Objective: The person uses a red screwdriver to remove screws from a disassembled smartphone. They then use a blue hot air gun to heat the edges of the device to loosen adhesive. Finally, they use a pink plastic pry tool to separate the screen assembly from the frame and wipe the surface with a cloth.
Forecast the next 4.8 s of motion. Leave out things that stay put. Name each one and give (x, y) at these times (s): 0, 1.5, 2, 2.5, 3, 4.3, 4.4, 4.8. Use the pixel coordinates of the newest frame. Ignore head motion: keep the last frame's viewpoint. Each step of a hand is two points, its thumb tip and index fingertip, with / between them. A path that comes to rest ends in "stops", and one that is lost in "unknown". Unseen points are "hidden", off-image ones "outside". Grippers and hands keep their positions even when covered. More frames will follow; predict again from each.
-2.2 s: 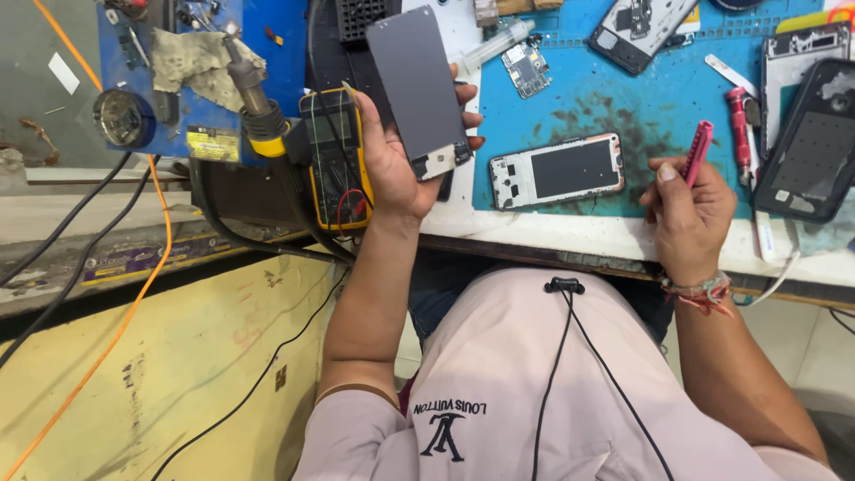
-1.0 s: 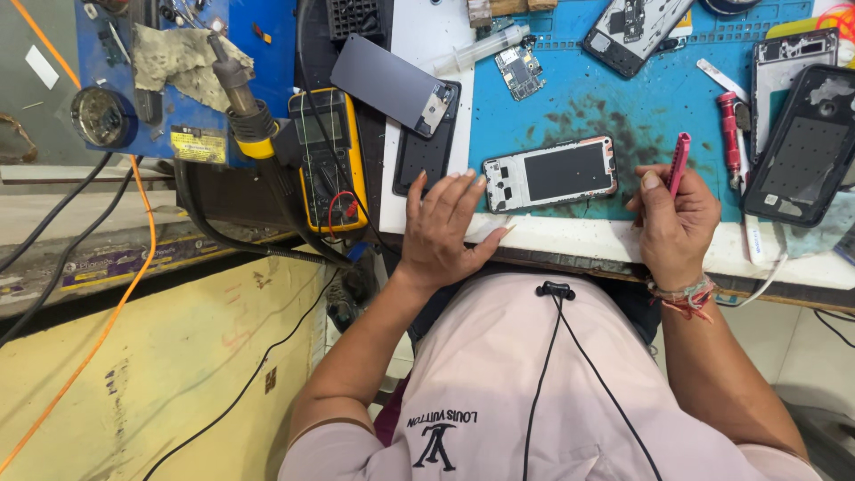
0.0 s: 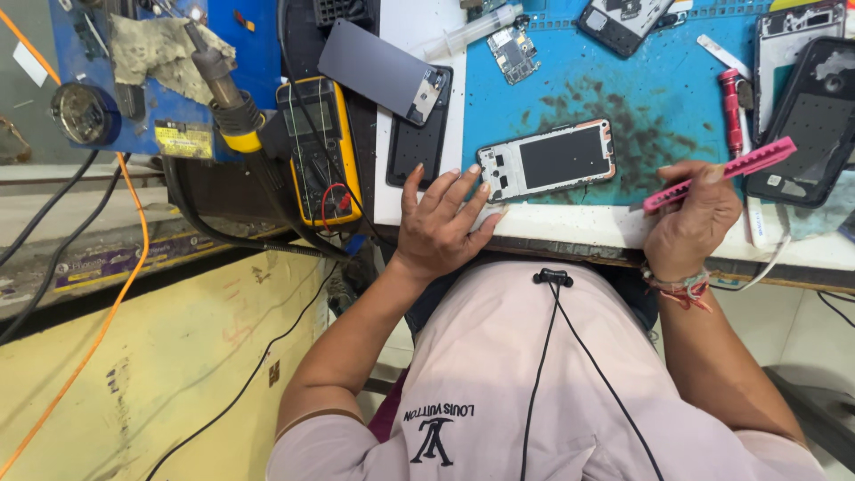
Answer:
white phone frame with black centre: (545, 160) (516, 156) (500, 114) (461, 97) (472, 98) (511, 132) (512, 133) (521, 135)
pink utility knife: (719, 174) (658, 144) stops
blue rotary tool with metal rod: hidden outside (802, 141) (567, 223) (567, 227) (564, 238) stops
left hand: (497, 214)/(485, 187) (523, 152)/(546, 131) (428, 80)/(526, 51) (371, 99)/(458, 27) (384, 92)/(469, 25) (432, 135)/(525, 85) (435, 135)/(528, 86) (447, 141)/(536, 91)
right hand: (715, 169)/(665, 175) outside (797, 137)/(796, 130) (550, 238)/(569, 205) (548, 242)/(568, 207) (542, 253)/(566, 215) stops

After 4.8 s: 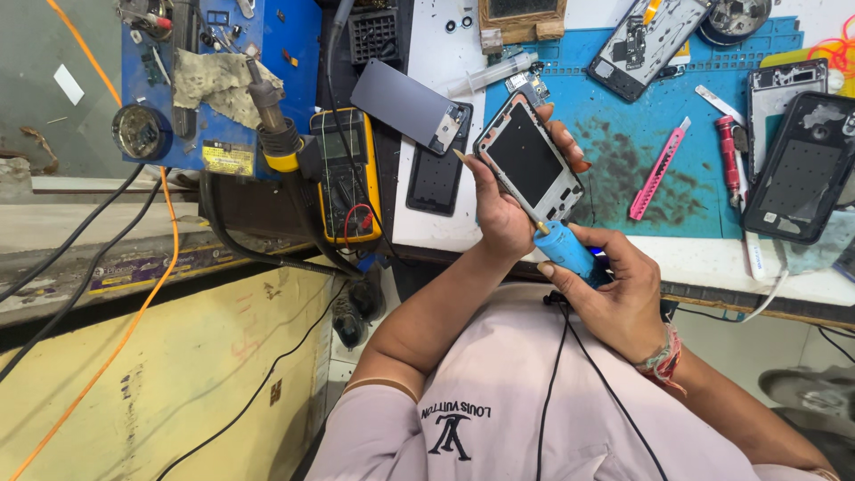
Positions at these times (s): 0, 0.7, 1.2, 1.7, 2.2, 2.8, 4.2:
white phone frame with black centre: (529, 159) (536, 162) (525, 159) (509, 153) (489, 141) (489, 146) (633, 195)
blue rotary tool with metal rod: (566, 251) (566, 246) (582, 261) (592, 272) (604, 280) (614, 271) (735, 230)
left hand: (461, 159)/(545, 117) (470, 164)/(551, 122) (456, 152)/(536, 112) (447, 141)/(514, 105) (423, 131)/(495, 93) (420, 136)/(499, 97) (448, 144)/(400, 116)
right hand: (546, 269)/(568, 232) (544, 263)/(568, 228) (557, 271)/(584, 239) (569, 283)/(596, 252) (585, 291)/(611, 259) (589, 276)/(621, 253) (703, 219)/(725, 208)

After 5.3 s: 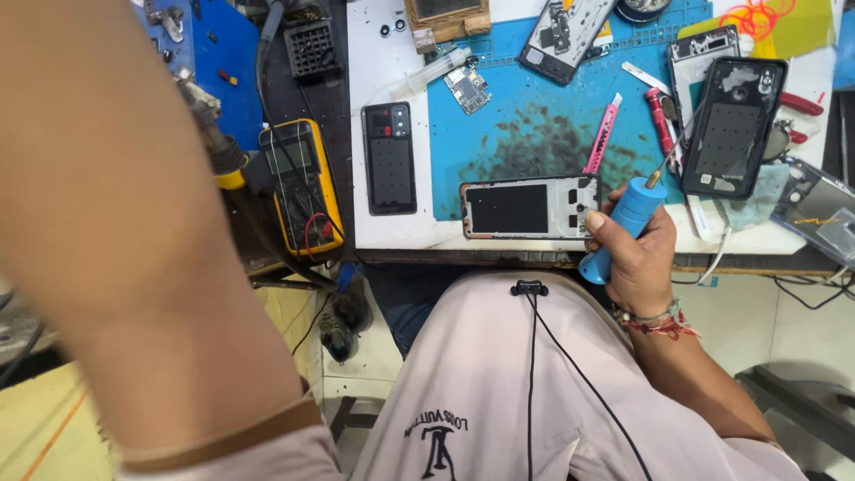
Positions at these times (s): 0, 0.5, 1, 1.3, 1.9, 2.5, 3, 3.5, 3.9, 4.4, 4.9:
white phone frame with black centre: (529, 208) (537, 214) (540, 193) (464, 132) (435, 130) (438, 131) (441, 131) (445, 134) (451, 137) (459, 142) (468, 145)
blue rotary tool with metal rod: (624, 227) (640, 223) (638, 131) (567, 237) (556, 259) (550, 264) (546, 263) (536, 257) (531, 251) (528, 247) (525, 245)
left hand: (268, 88)/(210, 16) (439, 103)/outside (511, 179)/(571, 194) (398, 139)/(500, 112) (367, 152)/(465, 103) (366, 160)/(465, 104) (378, 152)/(469, 104) (392, 152)/(470, 108) (397, 155)/(478, 111) (410, 158)/(488, 115) (418, 161)/(496, 118)
right hand: (595, 219)/(614, 197) (606, 219)/(625, 193) (592, 156)/(620, 133) (549, 253)/(563, 218) (541, 270)/(563, 239) (536, 278)/(554, 244) (529, 279)/(548, 244) (521, 272)/(539, 238) (514, 268)/(533, 233) (513, 264)/(529, 229) (509, 262)/(527, 226)

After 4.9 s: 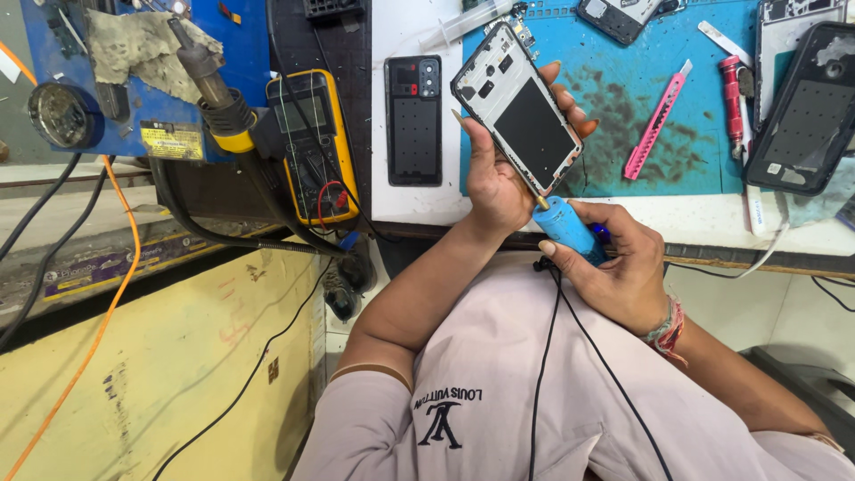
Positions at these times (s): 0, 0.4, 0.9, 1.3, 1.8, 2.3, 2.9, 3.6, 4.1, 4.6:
white phone frame with black centre: (516, 108) (524, 109) (533, 113) (538, 117) (538, 117) (543, 118) (529, 116) (523, 111) (519, 106) (518, 103)
blue rotary tool with metal rod: (566, 228) (565, 224) (562, 220) (562, 219) (559, 223) (558, 224) (580, 265) (593, 269) stops
left hand: (456, 124)/(551, 78) (471, 129)/(559, 84) (484, 135)/(567, 90) (492, 143)/(571, 93) (495, 141)/(570, 90) (504, 144)/(573, 91) (537, 178)/(535, 75) (562, 172)/(509, 79) (558, 162)/(503, 79) (560, 160)/(500, 82)
right hand: (546, 245)/(570, 206) (546, 242)/(570, 202) (542, 241)/(566, 200) (543, 242)/(566, 198) (540, 247)/(566, 202) (540, 247)/(565, 202) (567, 284)/(579, 239) (577, 293)/(590, 252) stops

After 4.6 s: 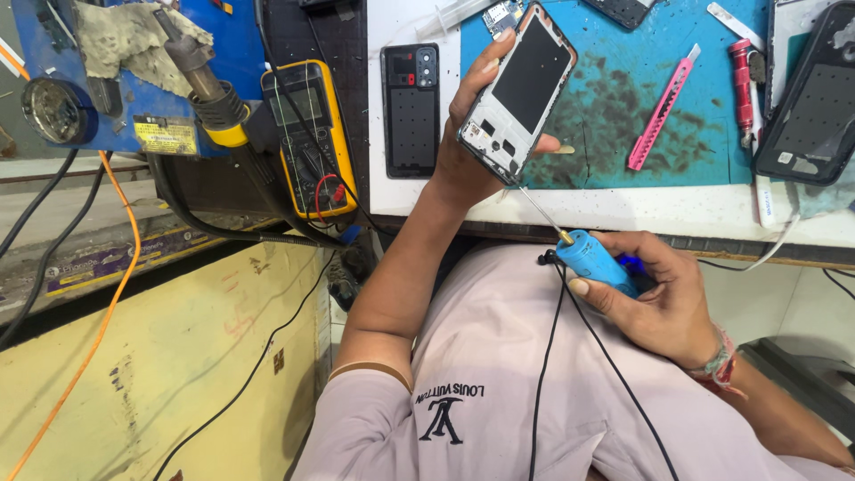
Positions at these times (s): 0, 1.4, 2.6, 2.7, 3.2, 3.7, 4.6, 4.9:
white phone frame with black centre: (517, 95) (517, 93) (515, 91) (514, 90) (531, 140) (525, 150) (511, 127) (511, 127)
blue rotary tool with metal rod: (596, 266) (595, 266) (593, 267) (595, 268) (632, 247) (623, 218) (614, 199) (653, 234)
left hand: (561, 153)/(498, 74) (559, 152)/(498, 76) (562, 139)/(494, 75) (563, 138)/(492, 74) (554, 156)/(540, 142) (541, 198)/(551, 191) (545, 210)/(551, 200) (546, 204)/(549, 195)
right hand: (579, 288)/(593, 248) (576, 286)/(595, 247) (579, 288)/(589, 246) (585, 288)/(592, 244) (618, 246)/(636, 214) (603, 209)/(623, 177) (599, 195)/(616, 163) (624, 246)/(661, 211)

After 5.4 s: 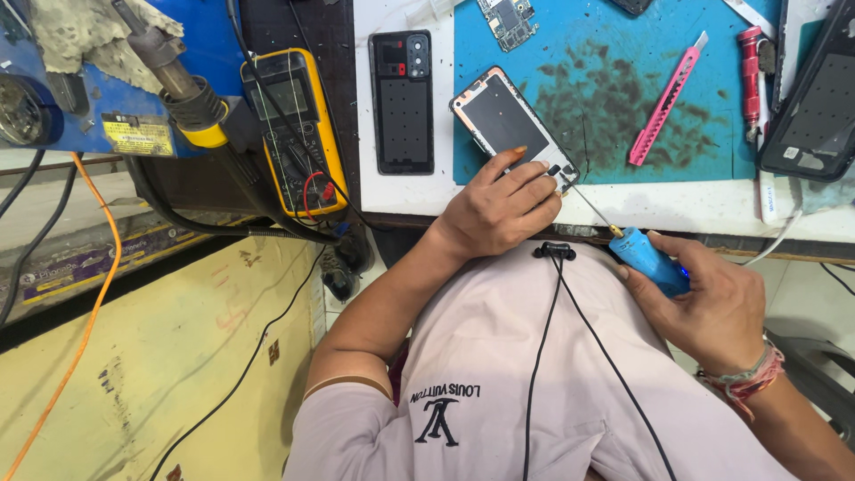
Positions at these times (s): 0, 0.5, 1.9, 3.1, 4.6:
blue rotary tool with metal rod: (649, 262) (647, 263) (640, 263) (635, 266) (627, 275)
left hand: (552, 205)/(553, 195) (552, 202)/(552, 194) (550, 202)/(551, 193) (548, 193)/(556, 185) (554, 179)/(581, 140)
right hand: (626, 272)/(655, 239) (622, 270)/(656, 240) (618, 271)/(648, 240) (616, 274)/(641, 242) (609, 284)/(630, 251)

